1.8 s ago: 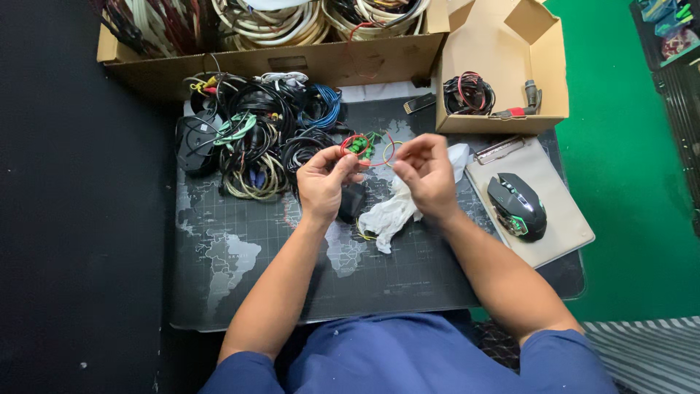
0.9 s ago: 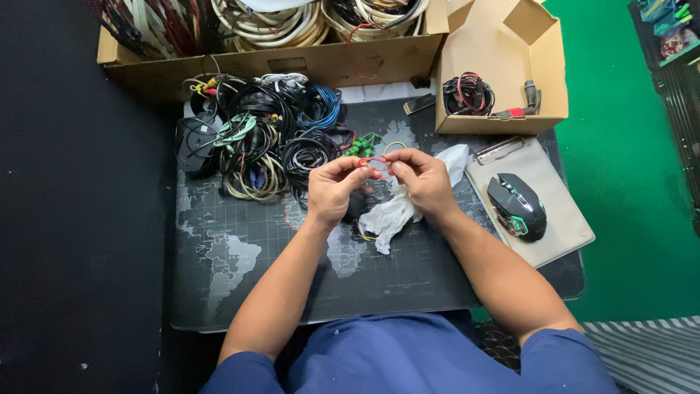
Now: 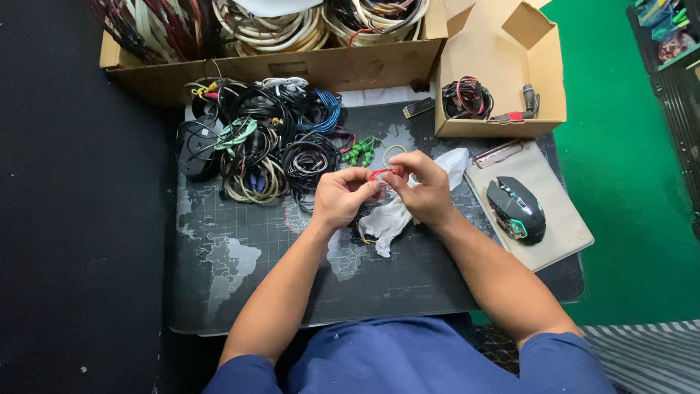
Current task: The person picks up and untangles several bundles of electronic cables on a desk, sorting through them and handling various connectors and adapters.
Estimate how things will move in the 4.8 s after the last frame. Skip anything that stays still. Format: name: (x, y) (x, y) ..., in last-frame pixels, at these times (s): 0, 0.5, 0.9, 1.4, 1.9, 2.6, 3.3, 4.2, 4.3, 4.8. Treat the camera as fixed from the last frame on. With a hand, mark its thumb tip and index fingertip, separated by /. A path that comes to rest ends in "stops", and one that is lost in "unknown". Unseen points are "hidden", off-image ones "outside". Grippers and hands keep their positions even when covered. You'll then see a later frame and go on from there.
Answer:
left hand: (376, 183)/(380, 181) (378, 185)/(380, 183) (374, 185)/(376, 182) (367, 175)/(367, 171) (365, 173)/(368, 157) (369, 176)/(374, 160) (370, 173)/(369, 166) (365, 173)/(366, 166) (366, 174)/(366, 166) (374, 182)/(380, 175)
right hand: (383, 178)/(391, 162) (392, 172)/(389, 165) (414, 150)/(409, 151) (405, 174)/(409, 159) (399, 161)/(396, 154) (397, 164)/(390, 160) (386, 176)/(384, 168) (387, 181)/(382, 176) (385, 181)/(380, 178) (392, 172)/(387, 166)

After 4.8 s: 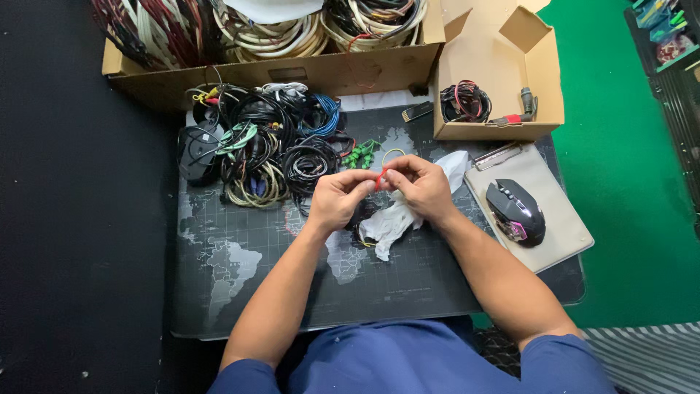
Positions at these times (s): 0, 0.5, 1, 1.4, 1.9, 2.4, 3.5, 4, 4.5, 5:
small red wire coil: (381, 181) (381, 174) (383, 174) (381, 171) (393, 152) (463, 139) (485, 109) stops
red and black cable: (345, 146) (345, 146) (345, 146) (345, 146) (345, 146) (345, 146) (345, 146) (345, 146) (327, 149) (341, 137)
left hand: (372, 184)/(378, 177) (376, 185)/(375, 170) (376, 187)/(377, 170) (375, 189)/(371, 164) (368, 180)/(365, 161) (377, 184)/(375, 169) (382, 180)/(380, 171) (353, 179)/(351, 170) (292, 164)/(285, 149) (309, 164)/(300, 147)
right hand: (390, 174)/(385, 168) (392, 171)/(388, 166) (395, 169)/(391, 163) (394, 171)/(392, 163) (406, 156)/(405, 151) (480, 143)/(482, 135) (507, 91)/(511, 87) (397, 152)/(401, 145) (334, 156)/(336, 137) (354, 141)/(360, 135)

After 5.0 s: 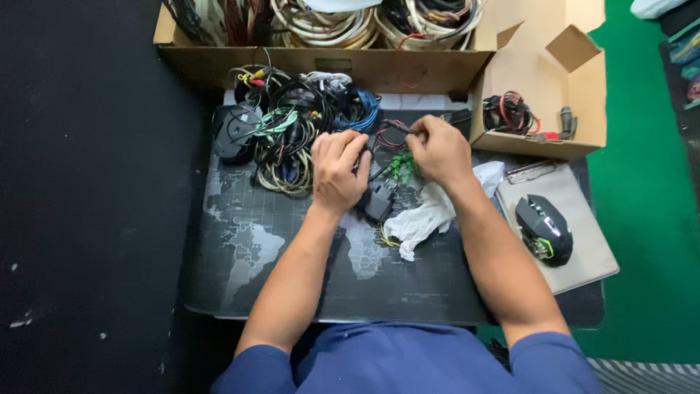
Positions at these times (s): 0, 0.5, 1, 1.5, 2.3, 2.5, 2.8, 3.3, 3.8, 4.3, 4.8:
red and black cable: (393, 134) (401, 154) (400, 166) (407, 167) (407, 162) (408, 156) (407, 168) (411, 183) (440, 148) (418, 173) (415, 177)
left hand: (368, 153)/(364, 135) (390, 166)/(393, 145) (394, 170)/(389, 166) (405, 189)/(400, 180) (394, 165)/(389, 160) (387, 161)/(386, 152) (390, 170)/(388, 165) (401, 180)/(397, 175) (362, 147)/(357, 144) (406, 192)/(407, 156) (411, 193)/(416, 176)
right hand: (410, 138)/(415, 133) (420, 161)/(421, 153) (413, 166)/(413, 153) (428, 155)/(422, 153) (453, 143)/(448, 143) (472, 140)/(465, 138) (468, 143)/(461, 137) (419, 171)/(410, 165) (553, 136)/(532, 140) (446, 164)/(440, 165) (430, 171)/(426, 170)

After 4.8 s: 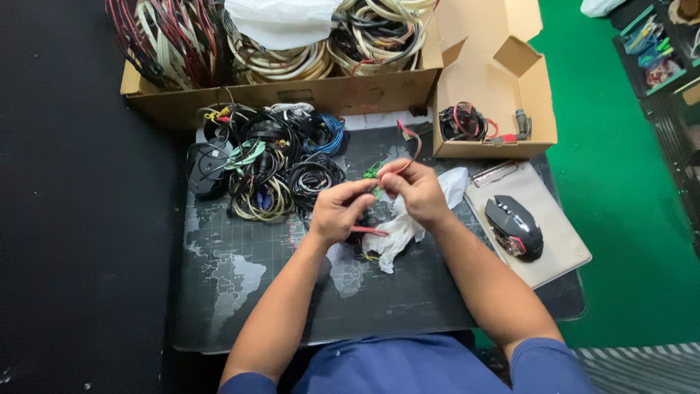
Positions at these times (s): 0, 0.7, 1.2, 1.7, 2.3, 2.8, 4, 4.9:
red and black cable: (377, 184) (319, 149) (326, 158) (333, 160) (348, 160) (353, 163) (373, 176) (348, 166)
black power adapter with coiled cord: (345, 221) (345, 221) (373, 157) (389, 120) stops
crumpled white wipe: (402, 228) (402, 228) (402, 228) (402, 228) (402, 228) (385, 173) (376, 154) (379, 162)
left hand: (372, 201)/(374, 184) (322, 165)/(311, 152) (326, 171)/(317, 159) (333, 173)/(327, 159) (345, 178)/(343, 164) (352, 179)/(349, 165) (371, 192)/(369, 181) (342, 181)/(341, 169)
right hand: (386, 177)/(383, 176) (360, 231)/(366, 193) (374, 177)/(387, 153) (374, 164)/(382, 159) (398, 214)/(410, 172) (401, 168)/(414, 146) (384, 167)/(378, 155) (393, 163)/(381, 166)

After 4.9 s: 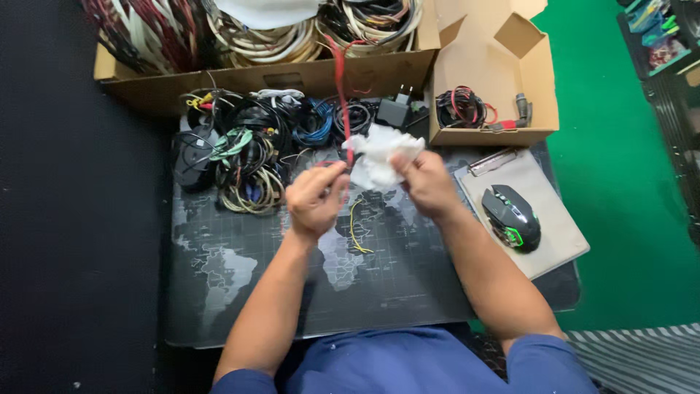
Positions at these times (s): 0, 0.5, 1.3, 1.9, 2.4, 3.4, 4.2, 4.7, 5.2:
red and black cable: (349, 160) (372, 182) (311, 150) (354, 172) (351, 166) (339, 163) (361, 170) (357, 168) (329, 157)
crumpled white wipe: (382, 155) (426, 129) (371, 181) (371, 175) (435, 139) (387, 154) (383, 152) (487, 110) (474, 123)
left hand: (343, 175)/(342, 163) (364, 195)/(363, 184) (314, 160)/(311, 147) (348, 178)/(346, 170) (332, 171)/(336, 164) (328, 170)/(326, 163) (356, 176)/(358, 169) (345, 176)/(343, 171) (316, 166)/(315, 161)
right hand: (395, 156)/(382, 159) (435, 133)/(432, 125) (388, 184)/(377, 185) (382, 167)/(374, 158) (452, 132)/(453, 108) (438, 131)/(389, 124) (389, 158)/(387, 147) (497, 113)/(503, 94) (474, 125)/(480, 103)

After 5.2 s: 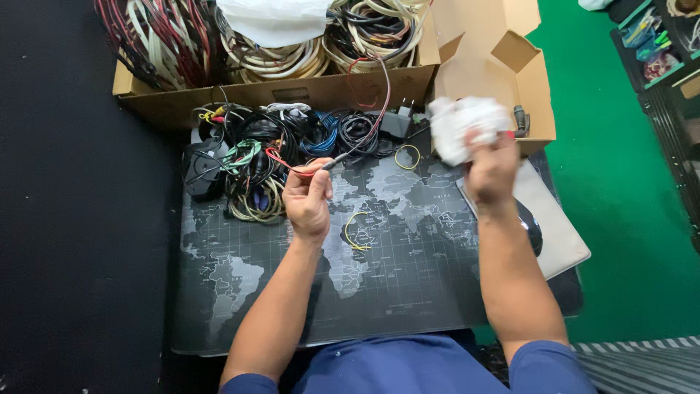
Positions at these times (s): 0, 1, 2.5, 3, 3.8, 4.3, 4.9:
red and black cable: (331, 164) (348, 187) (335, 183) (358, 172) (373, 178) (367, 172) (374, 175)
crumpled white wipe: (467, 127) (369, 196) stops
left hand: (320, 173)/(318, 168) (328, 185)/(330, 181) (340, 186)/(328, 153) (352, 186)/(344, 156) (358, 186)/(358, 168) (352, 184)/(351, 163) (360, 191)/(361, 173)
right hand: (471, 131)/(476, 110) (402, 160)/(405, 147) (383, 173)/(379, 166) (382, 173)/(377, 172) (371, 190)/(366, 187) (379, 194)/(364, 178) (377, 194)/(369, 190)

